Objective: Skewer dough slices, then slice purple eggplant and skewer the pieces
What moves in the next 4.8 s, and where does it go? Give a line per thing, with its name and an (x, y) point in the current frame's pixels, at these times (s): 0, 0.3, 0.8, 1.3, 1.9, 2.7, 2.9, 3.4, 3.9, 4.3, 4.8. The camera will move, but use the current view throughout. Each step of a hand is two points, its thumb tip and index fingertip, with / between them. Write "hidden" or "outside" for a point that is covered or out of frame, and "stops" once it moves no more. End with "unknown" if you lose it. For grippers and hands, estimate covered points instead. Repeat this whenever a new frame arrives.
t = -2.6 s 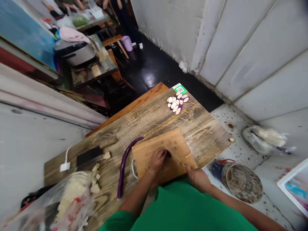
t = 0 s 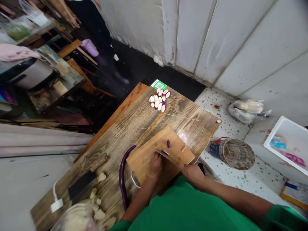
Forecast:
steel cleaver with metal handle: (170, 160) (170, 159) (159, 152) (166, 158) (169, 161) (170, 160) (170, 160) (171, 160) (171, 161) (174, 158) (172, 160)
left hand: (161, 157)/(164, 153) (160, 158)/(163, 153) (161, 157)/(164, 155) (159, 161)/(161, 157) (159, 162)/(163, 159) (161, 161)/(164, 157) (161, 160)/(164, 157) (161, 160)/(164, 157) (161, 160)/(163, 158) (162, 160)/(163, 156) (161, 162)/(162, 156)
right hand: (184, 170)/(180, 168) (186, 170)/(180, 167) (174, 161)/(170, 156) (184, 168)/(180, 165) (188, 171)/(184, 170) (189, 169)/(186, 169) (190, 170)/(187, 169) (191, 170)/(187, 169) (190, 170)/(186, 171) (190, 167)/(189, 168) (190, 168)/(188, 169)

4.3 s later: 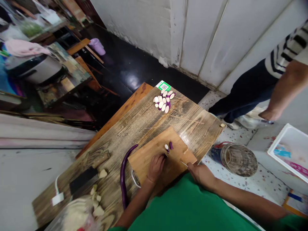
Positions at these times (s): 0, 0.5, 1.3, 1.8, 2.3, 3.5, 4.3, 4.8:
steel cleaver with metal handle: (176, 159) (174, 161) (176, 161) (175, 163) (174, 164) (176, 160) (163, 155) (171, 162)
left hand: (163, 160)/(165, 156) (162, 162)/(163, 156) (162, 161)/(166, 159) (161, 162)/(165, 161) (162, 162)/(165, 160) (162, 162)/(167, 158) (160, 163)/(162, 159) (161, 165)/(164, 163)
right hand: (192, 169)/(191, 171) (191, 171)/(190, 172) (193, 169)/(190, 169) (193, 171)/(189, 173) (191, 176)/(188, 174) (193, 166)/(191, 166) (181, 161)/(178, 160) (190, 171)/(186, 170)

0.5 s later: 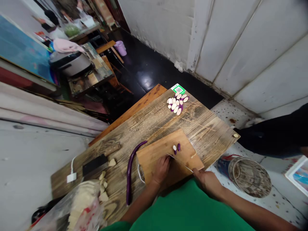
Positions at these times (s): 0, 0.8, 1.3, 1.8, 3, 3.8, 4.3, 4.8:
steel cleaver with metal handle: (181, 164) (183, 164) (181, 165) (181, 166) (183, 163) (171, 155) (177, 164) (180, 164)
left hand: (169, 162)/(171, 157) (169, 161)/(173, 160) (168, 162)/(171, 162) (168, 162)/(172, 161) (169, 162)/(174, 159) (166, 163)/(169, 159) (168, 164)/(171, 163) (168, 165)/(171, 162)
right hand: (198, 176)/(196, 177) (200, 175)/(197, 175) (200, 178)/(195, 178) (197, 182)/(194, 179) (200, 172)/(198, 172) (188, 165)/(185, 163) (197, 176)/(193, 175) (200, 173)/(197, 174)

